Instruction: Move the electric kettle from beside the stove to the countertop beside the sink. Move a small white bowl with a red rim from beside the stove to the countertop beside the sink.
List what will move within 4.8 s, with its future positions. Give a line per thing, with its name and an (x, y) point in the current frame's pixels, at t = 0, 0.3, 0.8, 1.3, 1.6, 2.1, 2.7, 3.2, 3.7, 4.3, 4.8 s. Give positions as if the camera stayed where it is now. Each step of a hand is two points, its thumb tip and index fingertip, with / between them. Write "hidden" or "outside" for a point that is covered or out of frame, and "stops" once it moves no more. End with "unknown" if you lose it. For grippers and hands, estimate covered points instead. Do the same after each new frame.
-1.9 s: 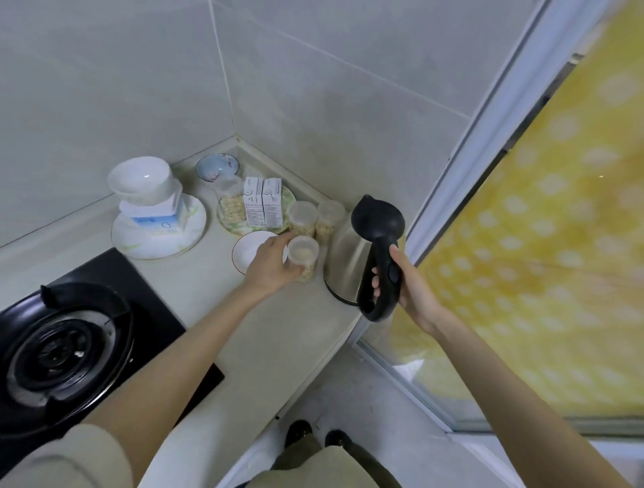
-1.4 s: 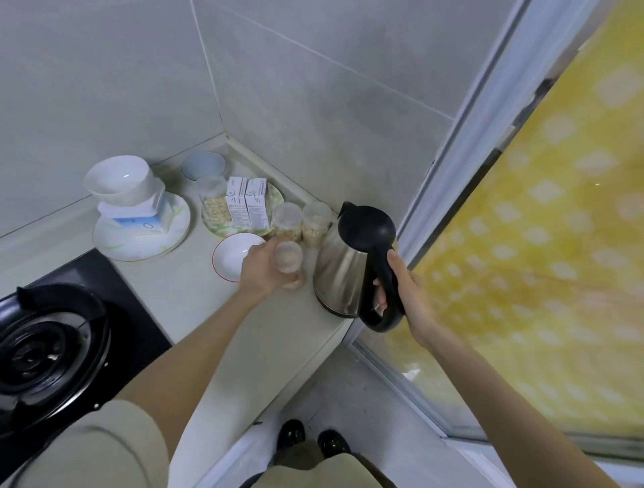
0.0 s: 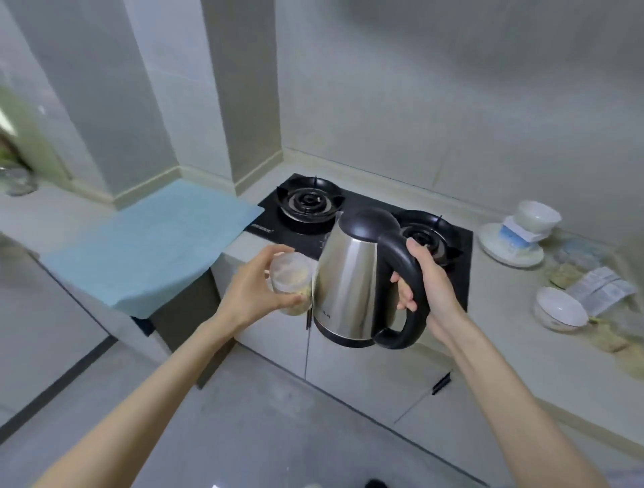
steel electric kettle with black handle: (358, 278) (176, 278) outside outside hidden hidden hidden hidden hidden hidden hidden
clear plastic jar of grains: (292, 282) (90, 315) outside hidden hidden hidden hidden hidden hidden hidden hidden
left hand: (307, 298)/(295, 253) (107, 330)/(78, 280) outside unknown
right hand: (407, 240)/(393, 279) (201, 225)/(201, 269) outside outside unknown

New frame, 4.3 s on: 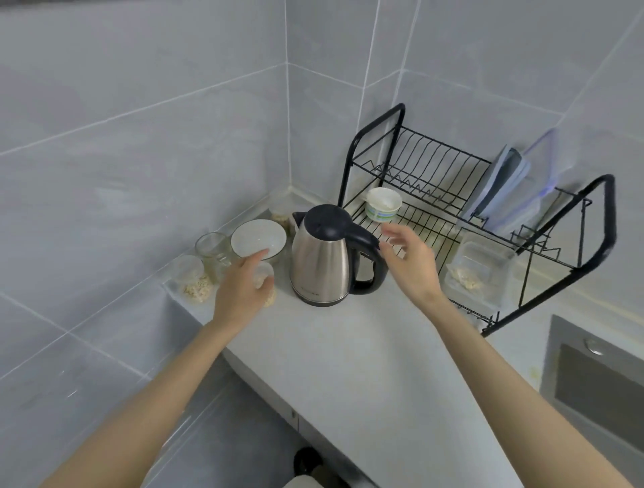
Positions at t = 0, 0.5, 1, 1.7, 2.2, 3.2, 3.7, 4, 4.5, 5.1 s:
left hand: (269, 277)/(267, 250) (318, 355)/(336, 325) unknown
right hand: (383, 243)/(380, 228) (447, 405)/(444, 377) unknown

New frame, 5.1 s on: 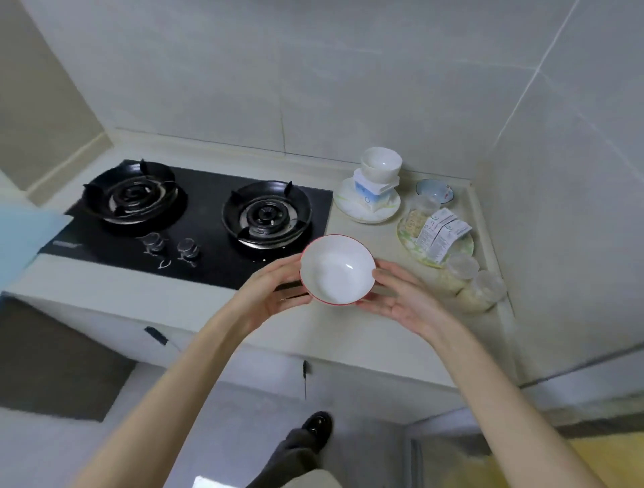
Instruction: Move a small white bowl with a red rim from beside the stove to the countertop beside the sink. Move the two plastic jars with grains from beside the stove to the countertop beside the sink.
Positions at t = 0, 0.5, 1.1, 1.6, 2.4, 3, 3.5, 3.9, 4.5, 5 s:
small white bowl with red rim: (337, 270) (34, 410) hidden hidden hidden hidden hidden hidden hidden hidden
left hand: (307, 265)/(312, 256) outside unknown
right hand: (370, 273)/(364, 263) (82, 400)/(74, 375) unknown

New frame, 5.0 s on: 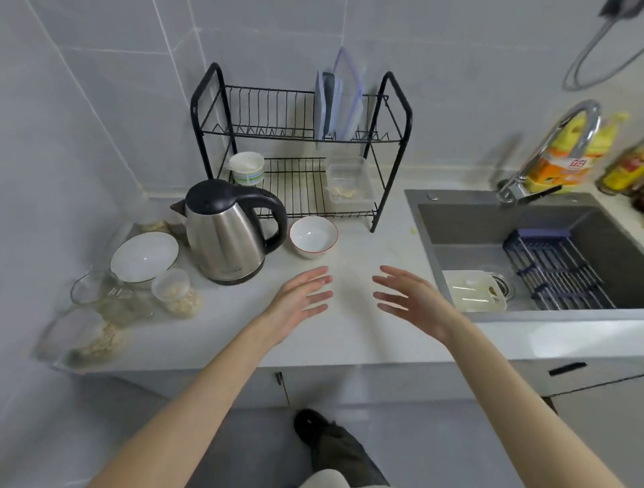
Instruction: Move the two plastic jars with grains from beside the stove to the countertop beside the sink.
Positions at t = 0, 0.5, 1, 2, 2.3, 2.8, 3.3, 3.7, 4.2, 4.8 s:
left hand: (325, 281)/(329, 269) (540, 376)/(550, 356) outside unknown
right hand: (386, 280)/(379, 269) (635, 434)/(623, 399) unknown

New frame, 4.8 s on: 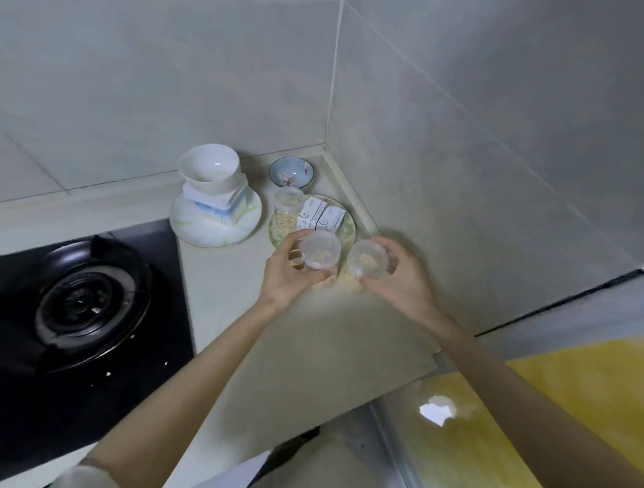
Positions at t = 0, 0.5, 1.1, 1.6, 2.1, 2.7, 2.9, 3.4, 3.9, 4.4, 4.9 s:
clear plastic jar of grains: (320, 256) (235, 391) hidden hidden hidden hidden hidden hidden hidden hidden hidden
clear plastic jar of grains: (365, 264) (313, 364) hidden hidden hidden hidden hidden hidden hidden hidden hidden
left hand: (334, 273)/(315, 235) (263, 417)/(204, 359) unknown
right hand: (356, 280)/(365, 243) (309, 395)/(324, 321) unknown

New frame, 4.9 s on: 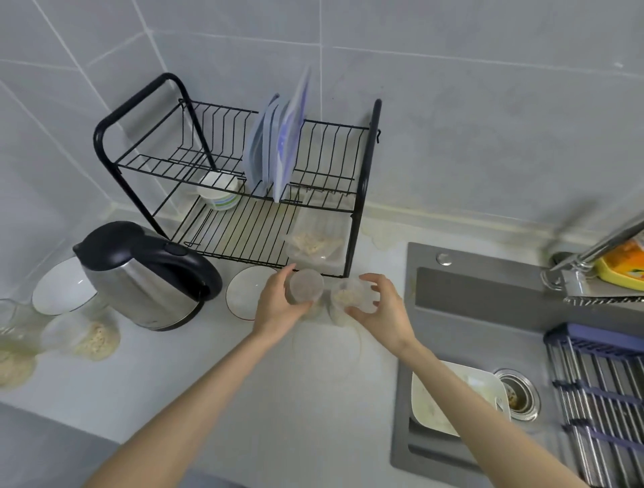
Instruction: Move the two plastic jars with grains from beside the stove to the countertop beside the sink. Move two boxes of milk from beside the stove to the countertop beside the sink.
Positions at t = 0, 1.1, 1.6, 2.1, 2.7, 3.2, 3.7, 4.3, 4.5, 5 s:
clear plastic jar of grains: (305, 291) (243, 487) hidden hidden hidden hidden hidden hidden hidden hidden
clear plastic jar of grains: (349, 299) outside hidden hidden hidden hidden hidden hidden hidden hidden
left hand: (316, 303)/(294, 265) outside unknown
right hand: (345, 307)/(360, 278) outside unknown

